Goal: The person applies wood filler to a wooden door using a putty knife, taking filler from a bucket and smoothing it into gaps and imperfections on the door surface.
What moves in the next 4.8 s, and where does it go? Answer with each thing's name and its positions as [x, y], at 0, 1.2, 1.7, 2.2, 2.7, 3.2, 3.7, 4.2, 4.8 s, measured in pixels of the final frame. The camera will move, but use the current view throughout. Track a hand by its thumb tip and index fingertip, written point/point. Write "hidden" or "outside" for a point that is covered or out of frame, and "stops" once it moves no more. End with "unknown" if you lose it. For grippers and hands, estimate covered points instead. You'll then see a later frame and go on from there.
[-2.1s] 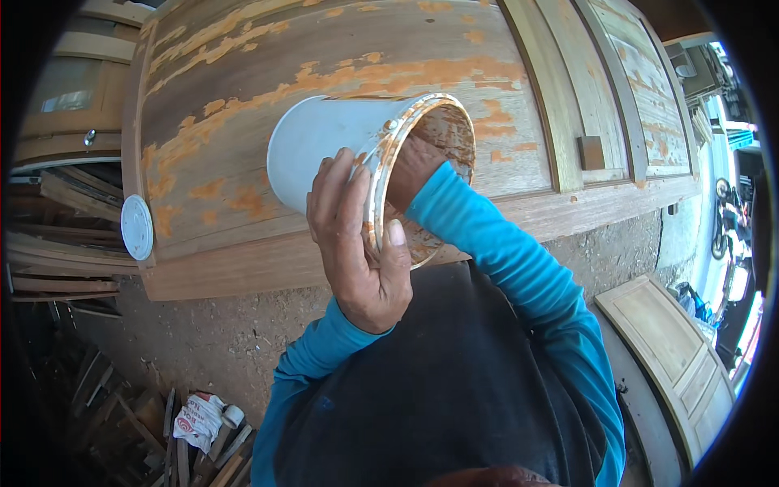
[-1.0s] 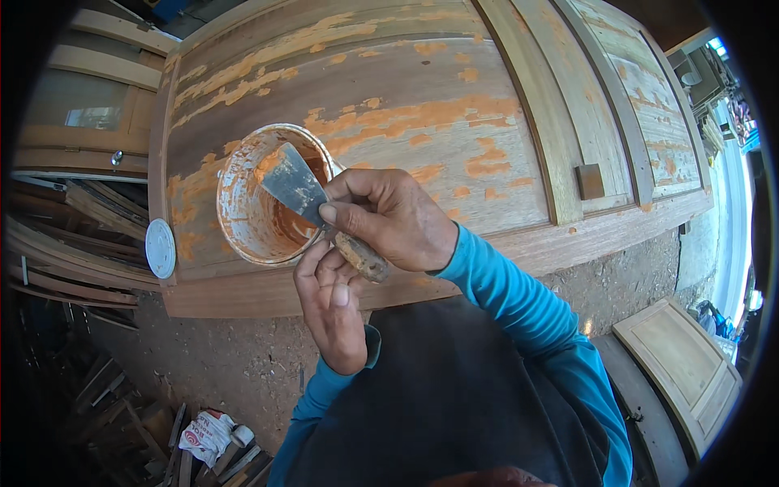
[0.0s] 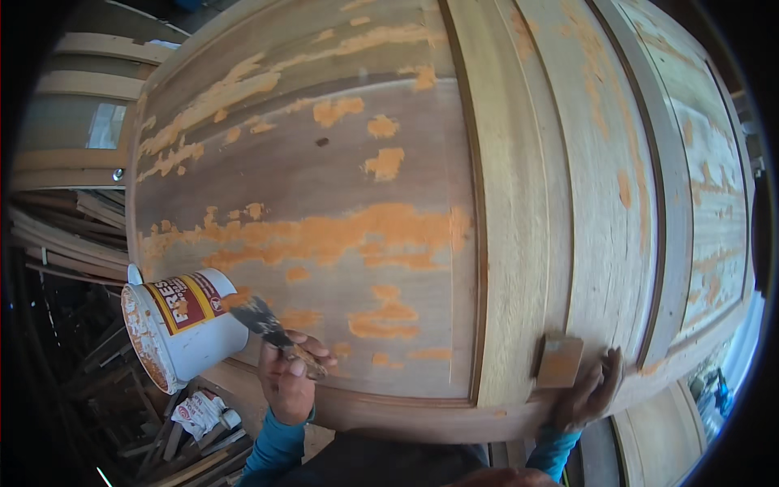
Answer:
putty knife with wooden handle: [275, 332] [425, 220] [423, 216] [420, 202] [395, 145] [383, 41] [378, 46] [399, 237] [463, 388]
left hand: [297, 365]/[296, 333] [400, 239]/[429, 207] [396, 228]/[426, 200] [391, 217]/[424, 182] [379, 167]/[383, 126] [370, 53]/[377, 34] [373, 64]/[368, 36] [406, 276]/[392, 242] [447, 399]/[445, 395]
right hand: [600, 370]/[619, 351] [597, 354]/[608, 338] [595, 353]/[606, 337] [593, 352]/[605, 337] [590, 350]/[602, 335] [593, 350]/[603, 337] [597, 350]/[602, 339] [608, 364]/[627, 347] [450, 424]/[471, 392]

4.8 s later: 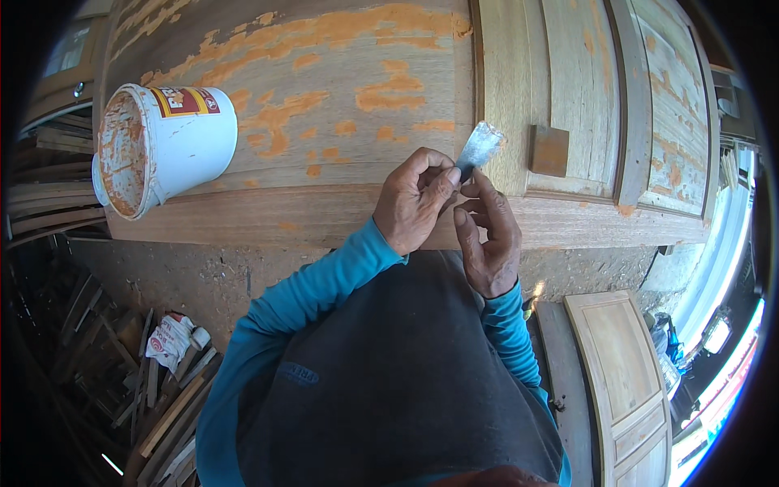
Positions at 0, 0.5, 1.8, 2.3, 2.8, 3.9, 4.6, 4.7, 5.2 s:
putty knife with wooden handle: [470, 161] [437, 117] [440, 115] [445, 114] [469, 128] [437, 20] [440, 22] [440, 22] [458, 28]
left hand: [455, 173]/[451, 174] [431, 129]/[438, 101] [429, 127]/[437, 103] [426, 115]/[420, 98] [456, 131]/[453, 120] [435, 33]/[446, 13] [439, 34]/[450, 15] [437, 34]/[449, 16] [443, 25]/[441, 14]
right hand: [458, 210]/[477, 168] [506, 197]/[528, 177] [499, 198]/[515, 183] [501, 198]/[516, 182] [463, 204]/[489, 169] [475, 187]/[498, 166] stops

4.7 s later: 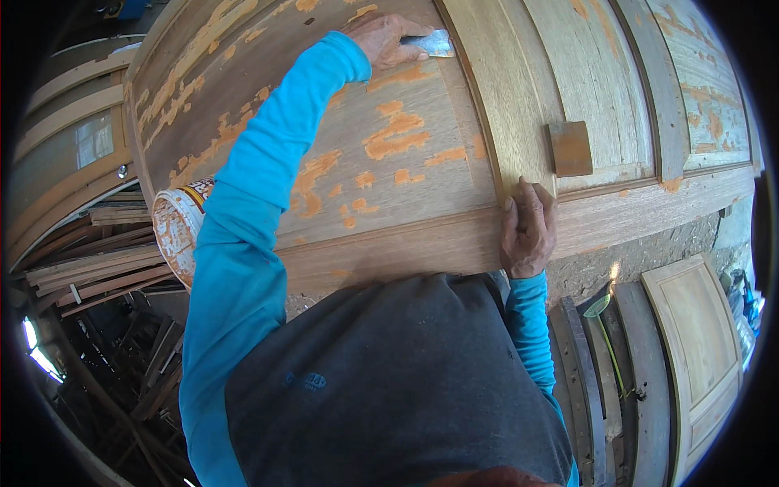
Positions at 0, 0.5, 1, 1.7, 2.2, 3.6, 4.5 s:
putty knife with wooden handle: [422, 43] [442, 43] [429, 49] [449, 86] [510, 176] [501, 143] [497, 156]
left hand: [424, 57]/[429, 31] [425, 46]/[421, 33] [413, 42]/[402, 27] [440, 104]/[432, 78] [504, 204]/[502, 191] [335, 242]/[328, 233] [335, 240]/[327, 231]
right hand: [509, 202]/[524, 180] [511, 201]/[524, 179] [508, 203]/[522, 180] [498, 209]/[516, 173] [519, 214]/[520, 157] [524, 154]/[496, 129] [518, 165]/[500, 143]

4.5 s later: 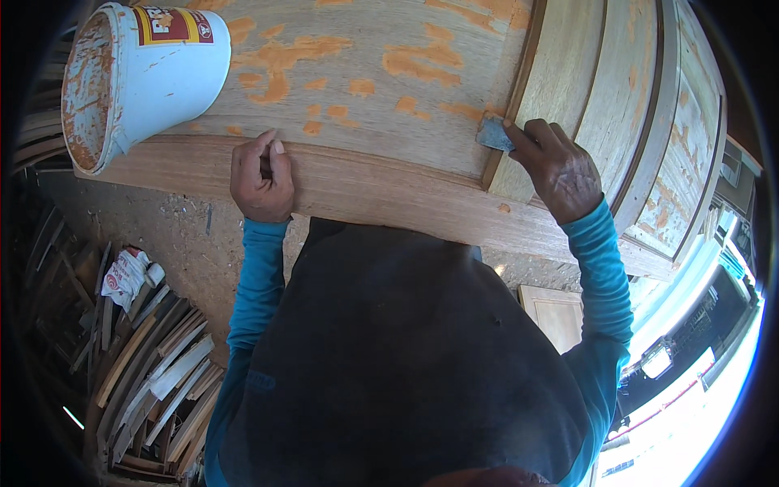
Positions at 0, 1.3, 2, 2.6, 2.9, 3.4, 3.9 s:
putty knife with wooden handle: [503, 136] [516, 207] [544, 253] [542, 227] [548, 219] [496, 236] [489, 213]
left hand: [276, 144]/[272, 130] [277, 141]/[272, 129] [456, 276]/[481, 250] [460, 188]/[474, 181] [462, 192]/[480, 188] [359, 174]/[370, 165] [362, 171]/[371, 161]
right hand: [518, 154]/[514, 127] [529, 225]/[524, 212] [535, 270]/[546, 246] [535, 248]/[544, 226] [541, 239]/[551, 216] [487, 253]/[505, 225] [480, 236]/[496, 210]

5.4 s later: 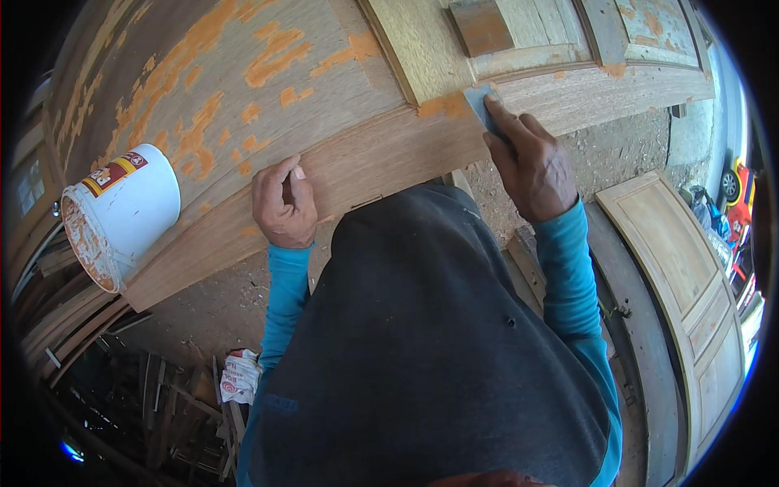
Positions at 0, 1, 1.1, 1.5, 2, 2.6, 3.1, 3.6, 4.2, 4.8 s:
putty knife with wooden handle: [489, 114] [520, 158] [518, 147] [488, 195] [573, 165] [606, 163] [538, 175] [524, 167] [518, 115] [502, 95]
left hand: [296, 168]/[295, 155] [294, 168]/[293, 155] [295, 169]/[295, 154] [295, 178]/[295, 162] [286, 197]/[284, 184] [281, 197]/[277, 190] [292, 174]/[287, 167] [300, 170]/[294, 163] stops
right hand: [490, 151]/[488, 113] [507, 175]/[532, 136] [504, 168]/[531, 133] [483, 211]/[489, 191] [574, 174]/[570, 164] [603, 172]/[596, 163] [537, 190]/[540, 180] [525, 185]/[527, 179] [523, 136]/[520, 130] [523, 112]/[522, 108]

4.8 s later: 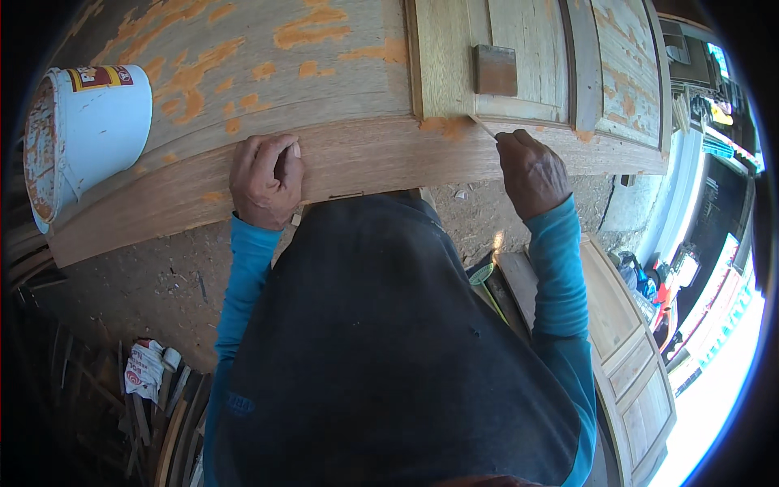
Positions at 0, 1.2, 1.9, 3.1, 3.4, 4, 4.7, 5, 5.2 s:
putty knife with wooden handle: [491, 133] [502, 128] [500, 125] [443, 101] [434, 99] [467, 126] [455, 214] [441, 231] [440, 221]
left hand: [291, 146]/[291, 137] [291, 147]/[290, 139] [291, 146]/[290, 137] [292, 140]/[288, 131] [294, 141]/[288, 129] [293, 143]/[287, 135] [293, 150]/[294, 132] [244, 139]/[238, 115] [176, 167]/[172, 152]
right hand: [504, 151]/[504, 147] [520, 142]/[514, 133] [519, 138]/[512, 129] [461, 87]/[432, 90] [451, 79]/[423, 83] [496, 116]/[466, 101] [470, 238]/[465, 212] [453, 256]/[450, 231] [450, 241]/[444, 216]

